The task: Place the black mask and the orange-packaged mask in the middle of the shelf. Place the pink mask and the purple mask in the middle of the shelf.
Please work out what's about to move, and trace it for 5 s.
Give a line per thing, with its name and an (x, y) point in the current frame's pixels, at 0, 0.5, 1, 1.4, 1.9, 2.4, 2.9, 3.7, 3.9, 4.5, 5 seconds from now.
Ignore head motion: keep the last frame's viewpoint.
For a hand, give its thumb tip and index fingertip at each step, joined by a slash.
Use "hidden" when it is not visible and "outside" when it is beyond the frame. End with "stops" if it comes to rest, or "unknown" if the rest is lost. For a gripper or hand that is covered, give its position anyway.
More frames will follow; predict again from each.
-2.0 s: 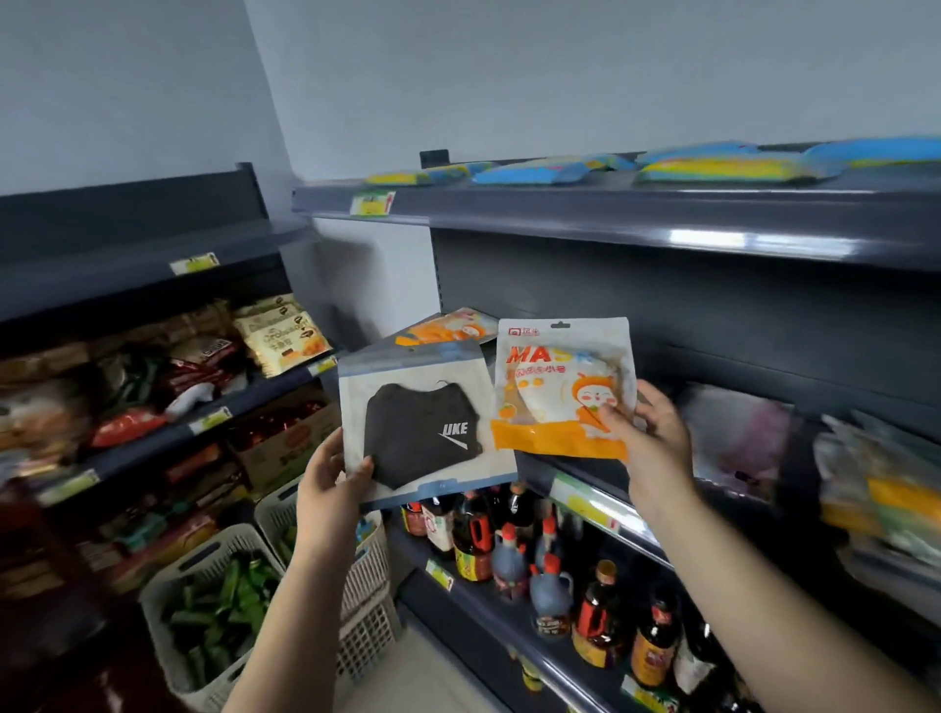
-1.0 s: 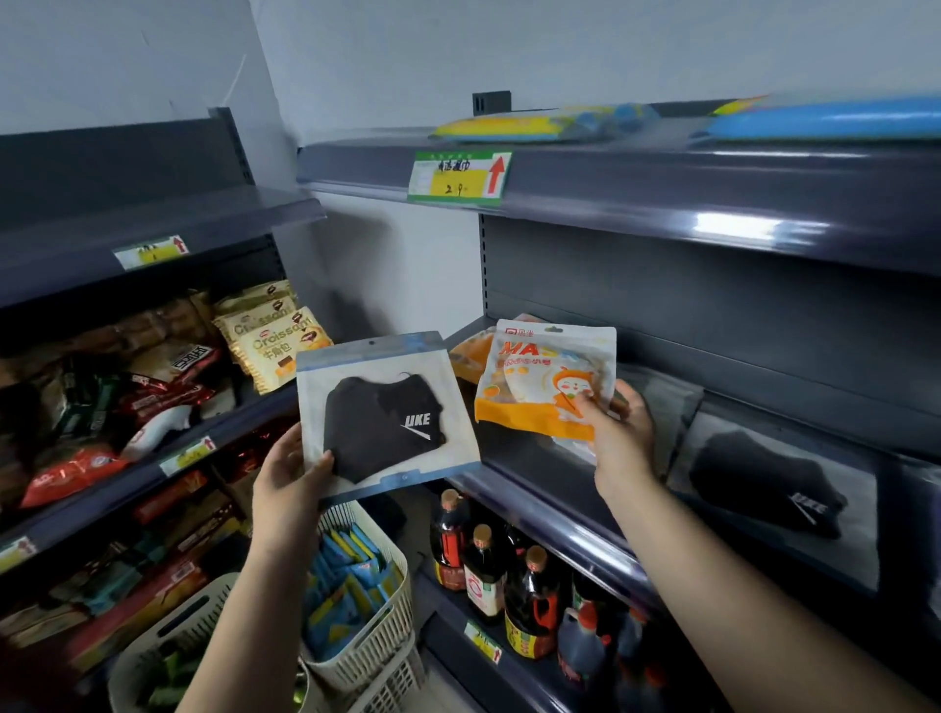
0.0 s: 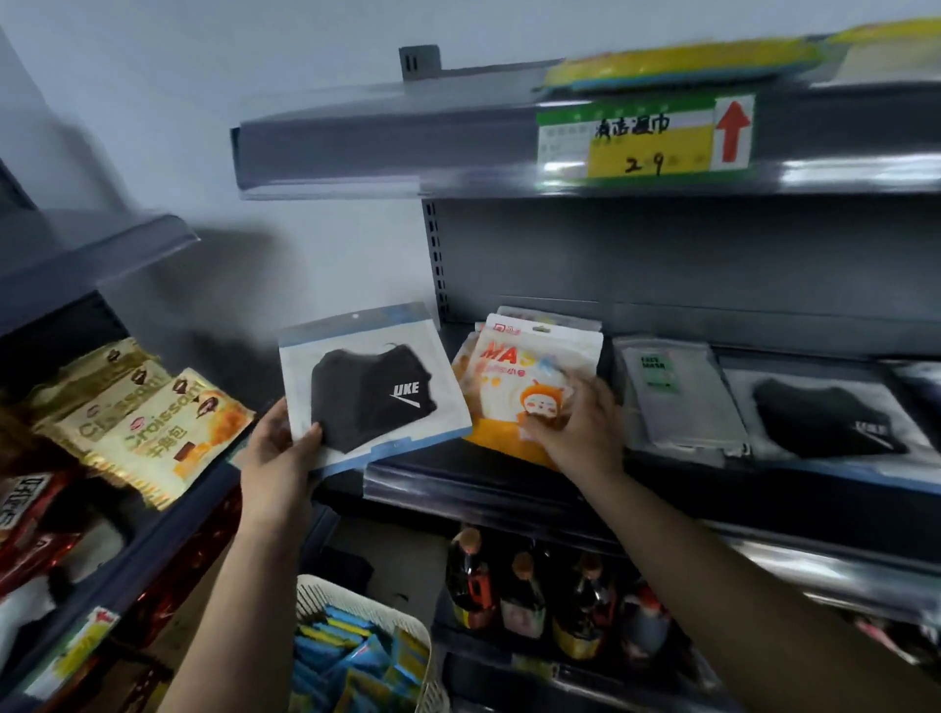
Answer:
black UKE mask in flat packet: (372, 388) (429, 387) (631, 359) (817, 382) (843, 393) (855, 416) stops
orange and white cartoon mask pouch: (532, 385) (531, 409) (507, 408) stops
left hand: (319, 428)/(309, 393) (371, 424)/(361, 387) (567, 385)/(562, 345) (768, 427)/(758, 369) (804, 436)/(773, 409) (920, 382)/(890, 331) outside outside outside outside outside
right hand: (522, 420)/(565, 372) (531, 419)/(557, 377) (695, 409)/(719, 368) (897, 439)/(919, 398) (936, 449)/outside outside outside outside outside outside outside

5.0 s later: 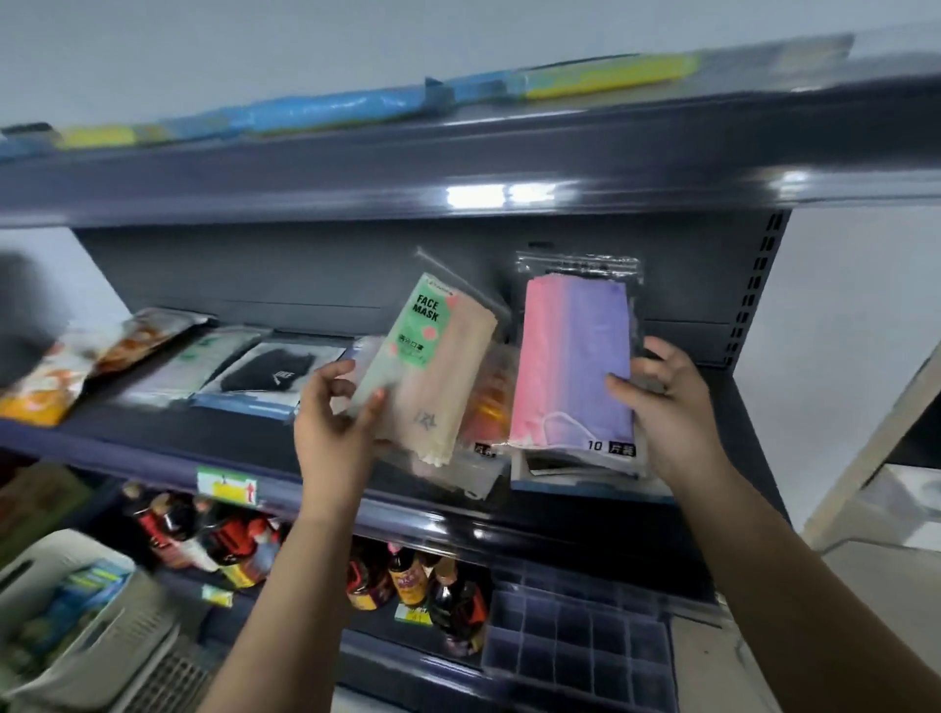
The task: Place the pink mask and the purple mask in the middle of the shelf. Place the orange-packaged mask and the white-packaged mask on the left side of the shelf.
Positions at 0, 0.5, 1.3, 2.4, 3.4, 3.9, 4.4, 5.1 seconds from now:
pale pink mask pack with green label: (431, 365) (232, 365) (178, 360) (162, 367) (193, 353) stops
pink and purple mask pack: (573, 363) (405, 357) (335, 385) (347, 378) stops
left hand: (382, 384)/(356, 364) (161, 401)/(129, 392) (114, 374)/(89, 367) (93, 388)/(79, 372) (151, 381)/(167, 351) (223, 379)/(241, 347) (349, 432)/(372, 382) (453, 373)/(454, 345)
right hand: (603, 377)/(634, 337) (418, 368)/(454, 334) (315, 387)/(338, 340) (147, 412)/(177, 372) (158, 385)/(172, 360) (252, 426)/(277, 389) (383, 472)/(418, 421) (562, 429)/(589, 400)

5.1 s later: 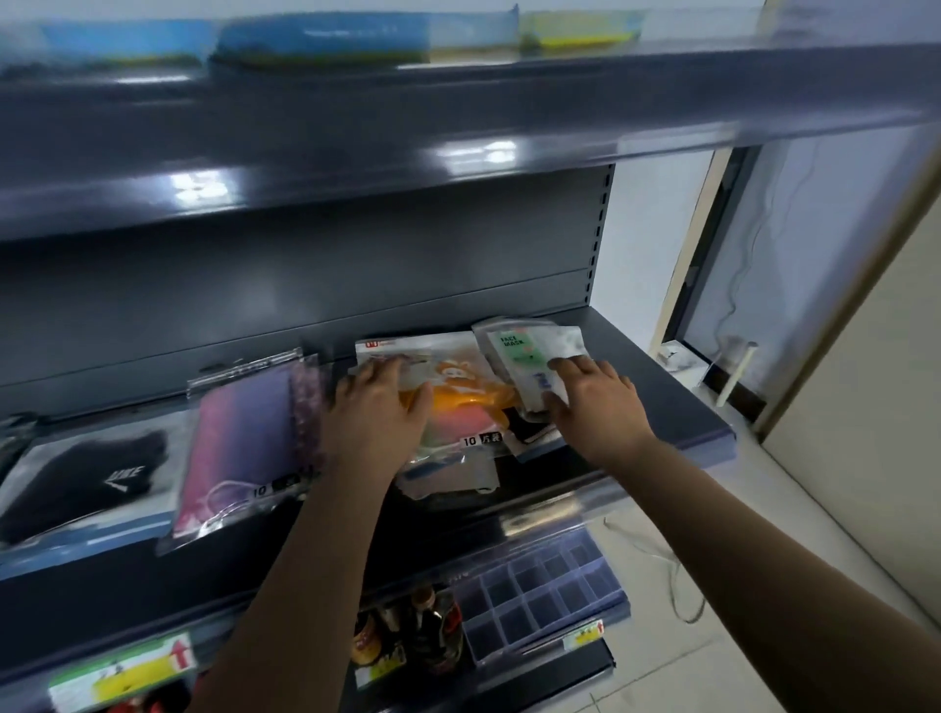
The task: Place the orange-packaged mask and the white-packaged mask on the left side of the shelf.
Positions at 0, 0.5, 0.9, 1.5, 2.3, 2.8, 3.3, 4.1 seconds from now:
orange and white cartoon mask pouch: (438, 375) (437, 376) (412, 366) (256, 493) outside outside outside outside
white mask pack with green label: (532, 360) (540, 366) (537, 356) (429, 383) outside outside outside outside
left hand: (426, 375)/(399, 348) (417, 380)/(388, 370) (401, 378)/(362, 358) (232, 594)/(174, 593) outside unknown
right hand: (546, 390)/(550, 358) (539, 389)/(577, 356) (568, 360)/(579, 328) (490, 394)/(480, 345) (48, 641)/(67, 550) outside outside outside

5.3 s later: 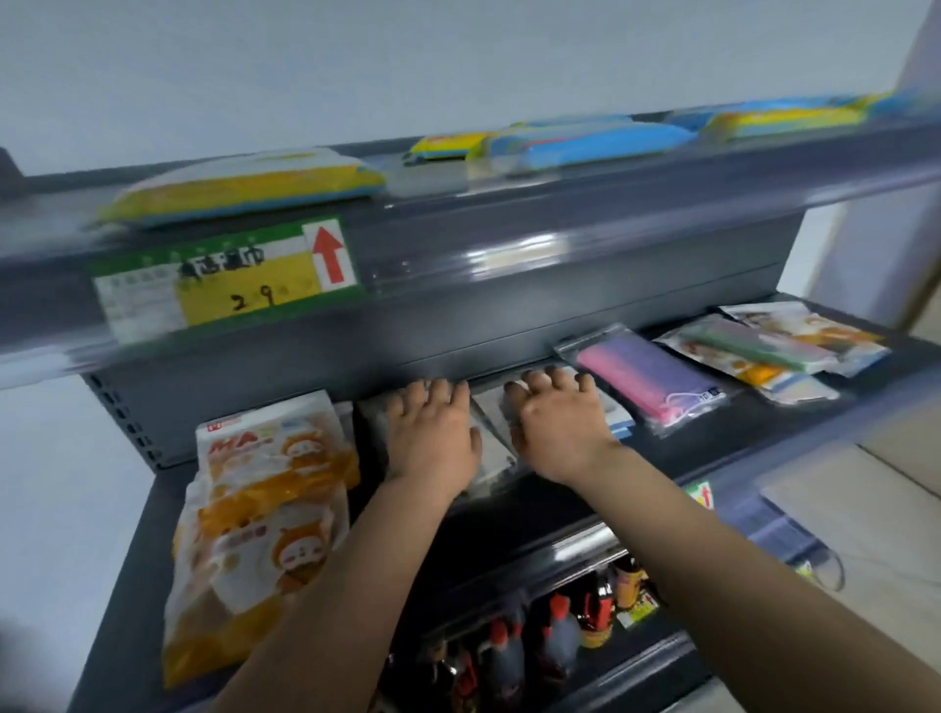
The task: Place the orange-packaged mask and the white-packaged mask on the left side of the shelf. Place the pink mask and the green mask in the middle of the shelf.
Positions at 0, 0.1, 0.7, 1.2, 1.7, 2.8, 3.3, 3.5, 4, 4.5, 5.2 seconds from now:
green and pink mask pack: (753, 344) (753, 344) (753, 344) (753, 344) (753, 344) (772, 344) (759, 334) (732, 334) (638, 361) stops
orange and white cartoon mask pouch: (812, 329) (812, 329) (812, 329) (812, 329) (812, 329) (816, 325) (833, 276) (804, 288) (747, 290) (678, 324) (565, 451)
left hand: (479, 420)/(461, 373) (519, 415)/(501, 366) (791, 392)/(759, 348) (820, 363)/(773, 339) (778, 345)/(727, 339) (789, 365)/(754, 356) (778, 378)/(766, 366) (743, 381)/(747, 364) (648, 383)/(633, 377) (644, 347)/(637, 360) (584, 519)/(531, 502)
right hand: (512, 422)/(509, 381) (556, 421)/(554, 375) (854, 397)/(847, 359) (872, 370)/(858, 334) (839, 340)/(830, 323) (843, 335)/(831, 327) (863, 290)/(851, 270) (837, 296)/(820, 275) (811, 284)/(737, 288) (706, 339)/(694, 315) (605, 478)/(582, 427)

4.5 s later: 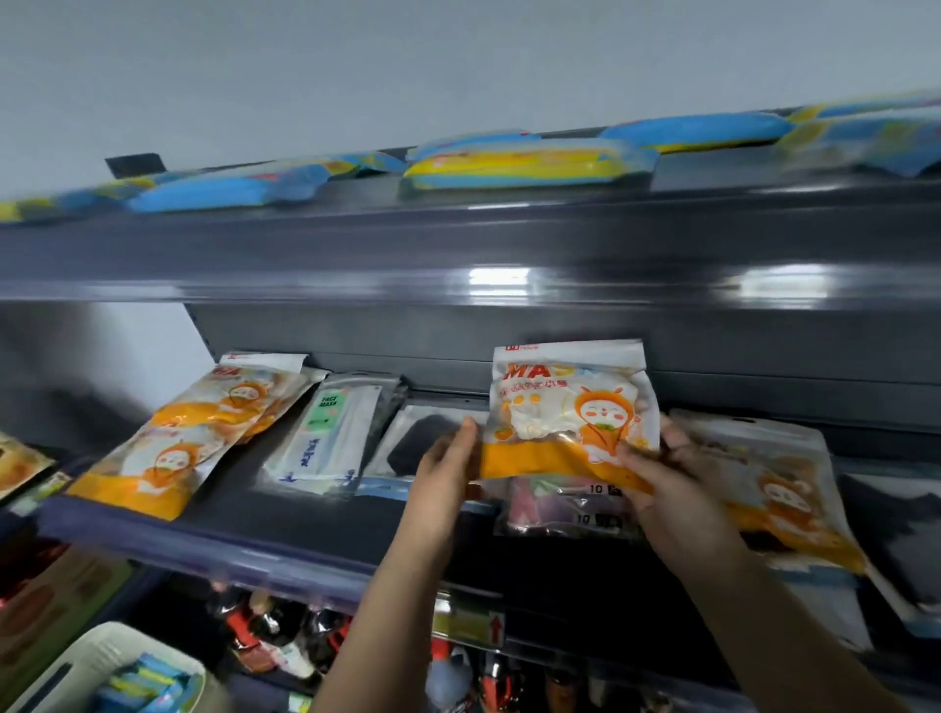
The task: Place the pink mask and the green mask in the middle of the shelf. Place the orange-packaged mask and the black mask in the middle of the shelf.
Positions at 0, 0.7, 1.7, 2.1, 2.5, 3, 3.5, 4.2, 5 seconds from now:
orange and white cartoon mask pouch: (570, 415) (281, 476) (200, 426) (237, 389) stops
left hand: (478, 422)/(492, 435) (206, 539)/(165, 497) (106, 470)/(92, 431) (161, 408)/(154, 395) (170, 395)/(169, 369) (190, 452)/(212, 404) (242, 542)/(276, 474) (645, 638)/(654, 544) (797, 507)/(780, 478)
right hand: (611, 449)/(612, 413) (300, 526)/(320, 469) (154, 465)/(214, 418) (206, 411)/(252, 380) (185, 394)/(237, 377) (222, 473)/(267, 431) (291, 611)/(356, 551) outside/(844, 684) outside

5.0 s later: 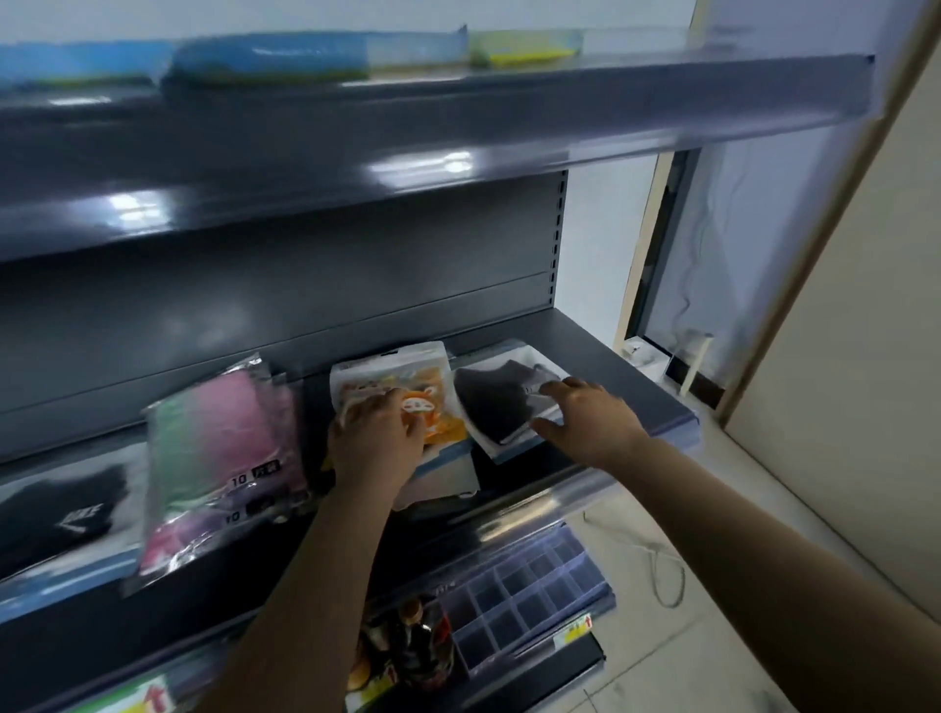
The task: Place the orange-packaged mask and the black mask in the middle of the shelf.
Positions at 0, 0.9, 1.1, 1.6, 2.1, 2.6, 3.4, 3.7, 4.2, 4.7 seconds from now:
orange and white cartoon mask pouch: (400, 397) (426, 411) (438, 407) (320, 490) outside outside outside outside outside outside
black UKE mask in flat packet: (507, 397) (521, 388) (525, 377) (464, 409) (236, 570) outside outside (4, 519) stops
left hand: (415, 411)/(406, 392) (445, 443)/(386, 410) (472, 439)/(395, 404) (388, 534)/(260, 549) outside outside outside outside outside outside
right hand: (531, 419)/(537, 383) (536, 382)/(544, 344) (547, 373)/(546, 333) (498, 404)/(489, 355) (293, 552)/(288, 476) (39, 665)/(91, 530) outside outside outside outside

